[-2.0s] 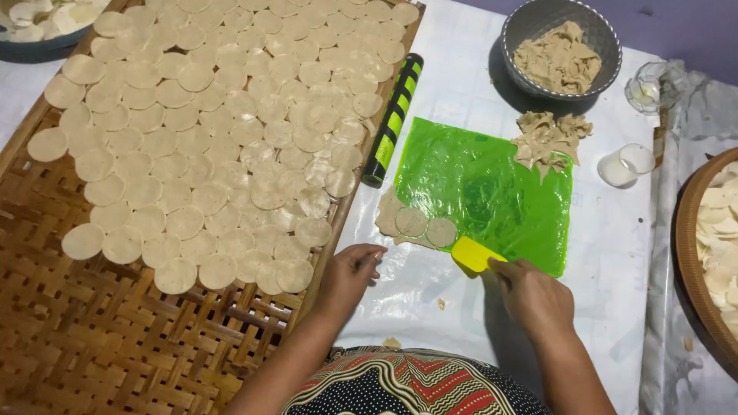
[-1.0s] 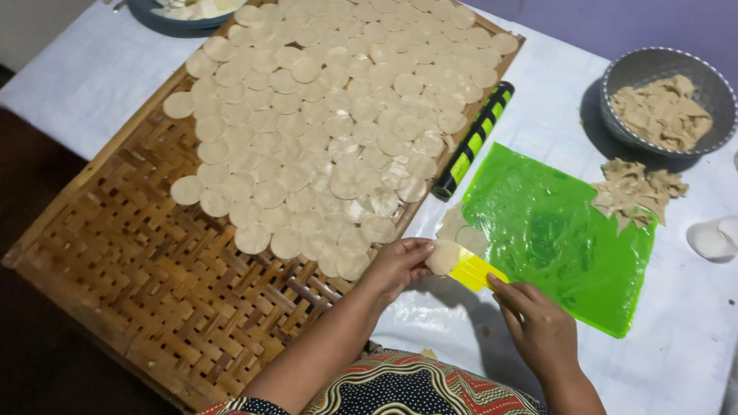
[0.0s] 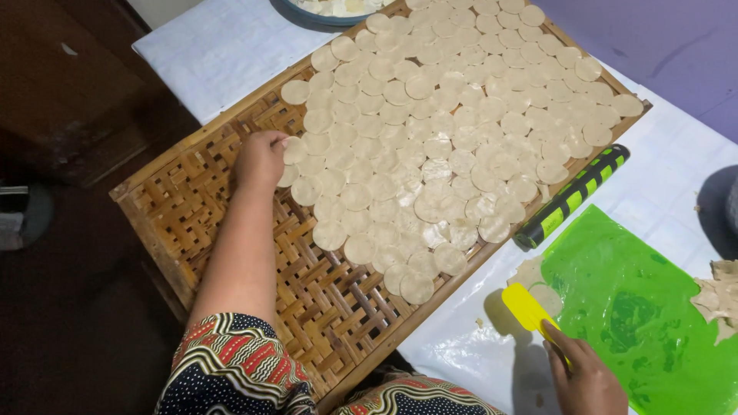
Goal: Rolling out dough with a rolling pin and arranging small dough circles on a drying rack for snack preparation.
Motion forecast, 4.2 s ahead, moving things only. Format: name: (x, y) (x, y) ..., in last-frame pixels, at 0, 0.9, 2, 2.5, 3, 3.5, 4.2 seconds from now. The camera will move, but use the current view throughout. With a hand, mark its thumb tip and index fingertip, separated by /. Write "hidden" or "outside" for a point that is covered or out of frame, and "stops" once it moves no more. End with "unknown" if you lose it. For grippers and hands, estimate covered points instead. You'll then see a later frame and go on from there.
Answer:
yellow plastic spatula: (534, 316) (598, 335) (536, 300) (538, 304) (555, 311) (573, 321) (610, 333)
small dough circle: (547, 300) (547, 300) (499, 272) (301, 148) (294, 123) (285, 131) (285, 131)
thin dough offcut: (527, 273) (527, 273) (527, 273) (527, 273) (527, 273) (527, 273) (622, 303)
left hand: (280, 145)/(286, 142) (363, 185)/(354, 156) (486, 264)/(487, 262) (300, 146)/(302, 141) (281, 115)/(282, 114) (370, 168)/(371, 150) (536, 280)/(540, 277)
right hand: (551, 351)/(548, 328) (605, 359)/(608, 348) (550, 331)/(547, 310) (550, 335)/(551, 314) (568, 343)/(569, 324) (588, 354)/(584, 335) (622, 360)/(615, 344)

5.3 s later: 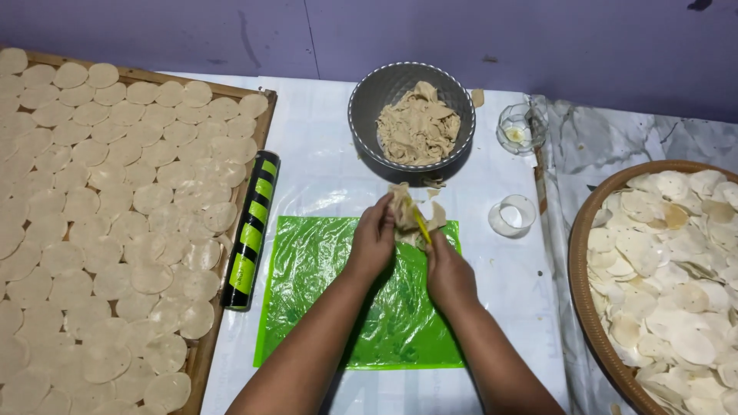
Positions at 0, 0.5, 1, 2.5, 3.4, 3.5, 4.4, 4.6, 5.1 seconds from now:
yellow plastic spatula: (422, 227) (463, 247) (447, 197) (482, 359) stops
green and black striped rolling pin: (251, 229) (251, 229) (251, 229) (281, 220) (370, 259) (369, 257) (373, 290) (375, 274) (376, 277)
batch of leftover dough: (413, 224) (403, 238) (398, 254) (361, 290) stops
left hand: (393, 223)/(394, 195) (380, 236)/(384, 222) (401, 248)/(404, 238) (271, 277)/(247, 245) (333, 232)/(328, 208) (330, 232)/(324, 208) (338, 293)/(334, 260) (341, 258)/(337, 230) (339, 254)/(335, 226)
right hand: (432, 248)/(428, 237) (467, 266)/(470, 258) (457, 215)/(463, 206) (480, 342)/(511, 312) (411, 231)/(417, 210) (409, 227)/(418, 205) (414, 294)/(437, 263) (412, 259)/(432, 232) (395, 266)/(430, 228)

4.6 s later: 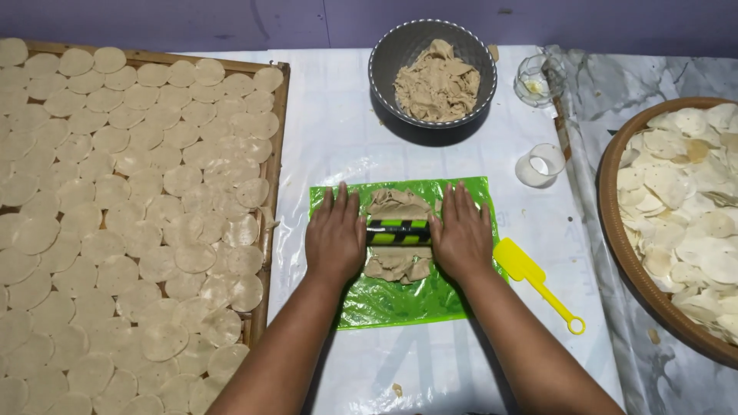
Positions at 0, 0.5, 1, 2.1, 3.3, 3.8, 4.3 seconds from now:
green and black striped rolling pin: (398, 232) (400, 233) (397, 249) (394, 208) (411, 232) (396, 220) (400, 220)
left hand: (363, 218)/(355, 193) (362, 214)/(354, 188) (362, 249)/(355, 223) (364, 175)/(350, 150) (309, 217)/(307, 191) (356, 193)/(347, 170) (358, 192)/(348, 173)
right hand: (432, 214)/(448, 187) (418, 220)/(448, 180) (449, 245)/(444, 229) (417, 168)/(432, 144) (450, 260)/(454, 223) (424, 189)/(439, 169) (428, 188)/(440, 165)

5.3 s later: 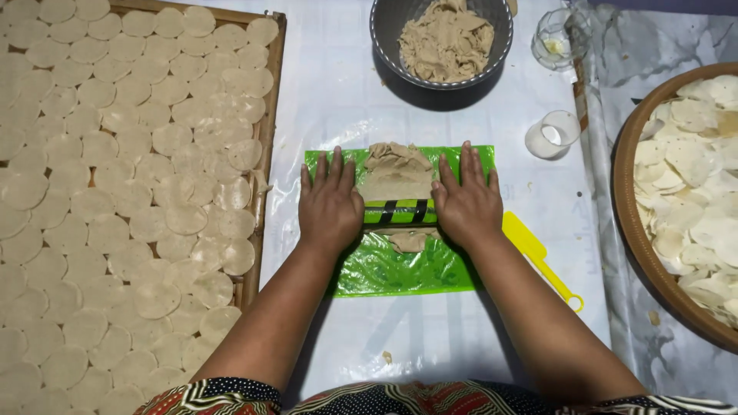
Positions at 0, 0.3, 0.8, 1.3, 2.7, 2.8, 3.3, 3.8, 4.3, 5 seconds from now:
green and black striped rolling pin: (399, 212) (398, 237) (399, 248) (396, 196) (397, 227) (398, 229) (396, 267) (399, 289) (394, 232) (387, 221)
left hand: (354, 192)/(350, 164) (357, 244)/(348, 213) (351, 263)/(347, 236) (360, 170)/(348, 149) (351, 201)/(346, 169) (353, 207)/(349, 175) (362, 270)/(353, 238) (346, 300)/(359, 275) (358, 205)/(346, 177) (408, 318)/(404, 295)
right hand: (435, 182)/(442, 160) (434, 235)/(453, 199) (453, 260)/(446, 229) (424, 166)/(436, 143) (423, 181)/(430, 156) (426, 187)/(432, 162) (430, 253)/(442, 216) (455, 301)/(444, 269) (421, 200)/(430, 173) (421, 248)/(431, 213)

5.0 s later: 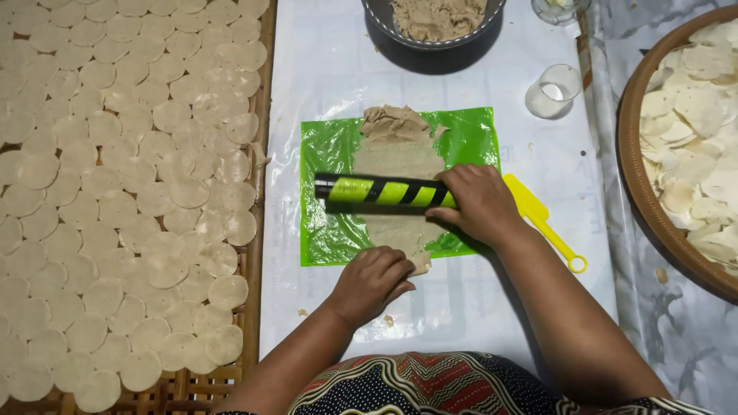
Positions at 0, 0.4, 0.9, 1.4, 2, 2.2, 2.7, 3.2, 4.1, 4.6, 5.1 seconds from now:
green and black striped rolling pin: (394, 193) (444, 164) (403, 241) (404, 203) (402, 258) (397, 264) (394, 187) (401, 163) (402, 120) (400, 152) (390, 124)
batch of leftover dough: (397, 171) (399, 192) (402, 181) stops
left hand: (417, 287)/(412, 265) (410, 241)/(408, 234) (365, 228)/(353, 189) (365, 155)/(354, 125) (367, 275)/(362, 239) (341, 274)/(346, 247) (356, 159)/(342, 132) (353, 174)/(340, 145) (363, 141)/(361, 104) (361, 152)/(353, 123) (349, 92)/(340, 70)
right hand: (429, 219)/(439, 182) (473, 216)/(494, 185) (431, 259)/(437, 223) (424, 156)/(435, 137) (431, 274)/(446, 229) (442, 279)/(441, 251) (417, 163)/(440, 137) (413, 185)/(438, 147) (436, 134)/(437, 101) (418, 156)/(443, 128) (412, 98)/(437, 76)

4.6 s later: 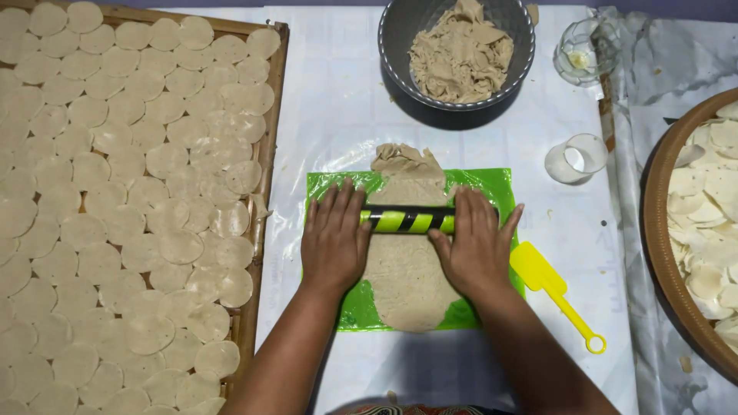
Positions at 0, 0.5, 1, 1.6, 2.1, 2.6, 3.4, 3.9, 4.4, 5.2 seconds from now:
yellow plastic spatula: (555, 290) (555, 290) (555, 290) (555, 290) (555, 290) (555, 290) (555, 290) (540, 289) (449, 320) (498, 305)
green and black striped rolling pin: (412, 220) (401, 187) (400, 167) (413, 240) (416, 202) (417, 262) (413, 325) (420, 376) outside outside
left hand: (369, 221)/(362, 189) (358, 155)/(349, 127) (355, 123)/(340, 101) (383, 243)/(372, 206) (386, 164)/(371, 131) (378, 211)/(352, 173) (376, 335)/(368, 292) (386, 397)/(376, 364) outside/(393, 379) outside/(393, 377)
right hand: (431, 225)/(457, 191) (426, 161)/(451, 135) (428, 167)/(446, 150) (429, 257)/(451, 214) (436, 174)/(458, 139) (462, 201)/(481, 172) (446, 318)/(463, 275) (536, 345)/(555, 309) (478, 358)/(471, 347) (534, 346)/(522, 337)

